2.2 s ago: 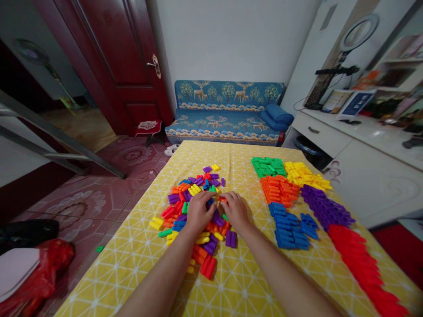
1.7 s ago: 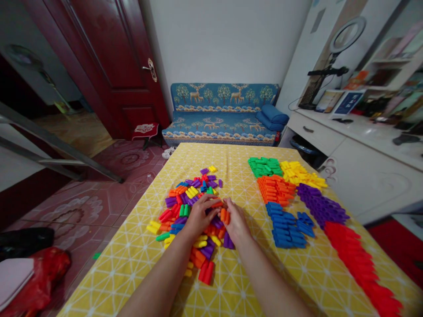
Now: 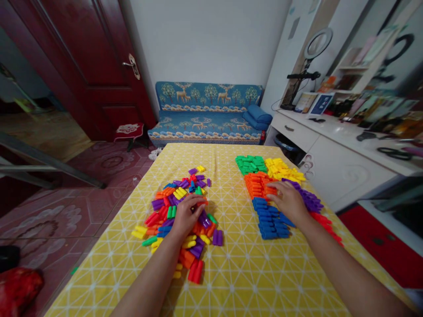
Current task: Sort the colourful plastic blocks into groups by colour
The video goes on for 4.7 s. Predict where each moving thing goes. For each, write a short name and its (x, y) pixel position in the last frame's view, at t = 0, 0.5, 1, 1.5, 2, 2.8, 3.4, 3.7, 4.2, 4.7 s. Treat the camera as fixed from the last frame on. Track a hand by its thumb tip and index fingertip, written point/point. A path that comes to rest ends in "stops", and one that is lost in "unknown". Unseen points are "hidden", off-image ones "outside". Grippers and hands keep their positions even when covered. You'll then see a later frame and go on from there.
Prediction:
orange plastic block: (271, 190) (269, 178) (269, 179) (271, 181) (271, 181) hidden hidden hidden hidden hidden
orange plastic block: (200, 204) (201, 203) (202, 202) (208, 207) (210, 205) (284, 197) (279, 192) (275, 193) stops
left hand: (204, 204)/(207, 202) (204, 204)/(207, 202) (203, 204)/(209, 202) (204, 204)/(207, 201) (210, 212)/(207, 208) (212, 213)/(209, 211) (210, 210)/(208, 211) (206, 205)/(207, 208) (171, 195)/(166, 187) (184, 204)/(197, 198)
right hand: (269, 193)/(266, 187) (267, 181)/(264, 175) (267, 180)/(263, 175) (209, 215)/(207, 199) (212, 204)/(215, 200) (285, 198)/(283, 190) (283, 197)/(280, 185) (270, 194)/(268, 186) (220, 217)/(213, 210) (219, 217)/(213, 209)

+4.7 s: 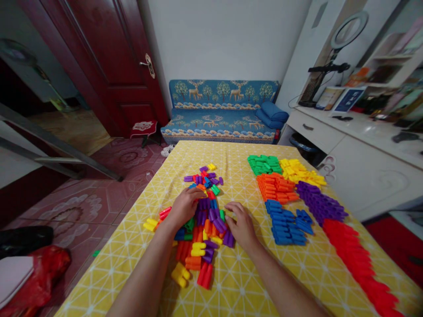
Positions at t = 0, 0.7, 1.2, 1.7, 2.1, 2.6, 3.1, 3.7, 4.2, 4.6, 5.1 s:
orange plastic block: hidden (200, 184) (223, 202) (214, 197) (225, 220) (225, 213) (230, 212) (289, 195) (288, 195) (293, 200) (293, 201)
orange plastic block: hidden hidden (208, 204) (199, 202) (211, 210) stops
left hand: (194, 202)/(208, 197) (199, 190)/(204, 185) (224, 205)/(218, 201) (211, 196)/(210, 193) (224, 209)/(225, 200) (222, 209)/(225, 210) (221, 210)/(224, 207) (219, 206)/(221, 202) stops
right hand: (230, 217)/(224, 209) (229, 217)/(224, 211) (230, 213)/(230, 204) (231, 210)/(230, 203) (226, 221)/(223, 208) (226, 219)/(223, 206) (227, 218)/(231, 207) (288, 200)/(286, 189) (285, 199)/(282, 190) (290, 201)/(292, 190) (290, 206)/(299, 199)

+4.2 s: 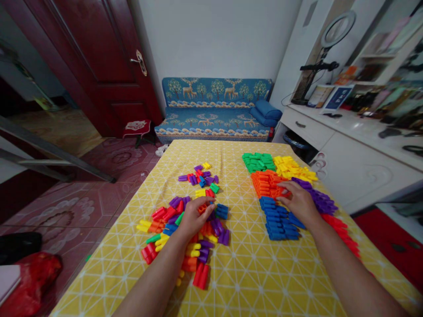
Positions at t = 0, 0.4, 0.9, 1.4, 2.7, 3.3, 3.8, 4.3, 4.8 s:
orange plastic block: (202, 209) (203, 209) (202, 209) (203, 208) (203, 209) (205, 209) (209, 209) (215, 204) (216, 203)
left hand: (214, 205)/(215, 201) (214, 205)/(215, 202) (214, 206)/(215, 202) (214, 205)/(215, 203) (214, 205)/(215, 203) (210, 216)/(211, 189) (212, 217)/(218, 193) (212, 206)/(218, 196) (215, 207)/(214, 199)
right hand: (279, 195)/(276, 186) (283, 197)/(285, 187) (284, 201)/(292, 195) (281, 197)/(279, 188) (282, 194)/(277, 188) (211, 220)/(209, 201) (218, 204)/(218, 197) (213, 211)/(217, 199) (223, 204)/(220, 202)

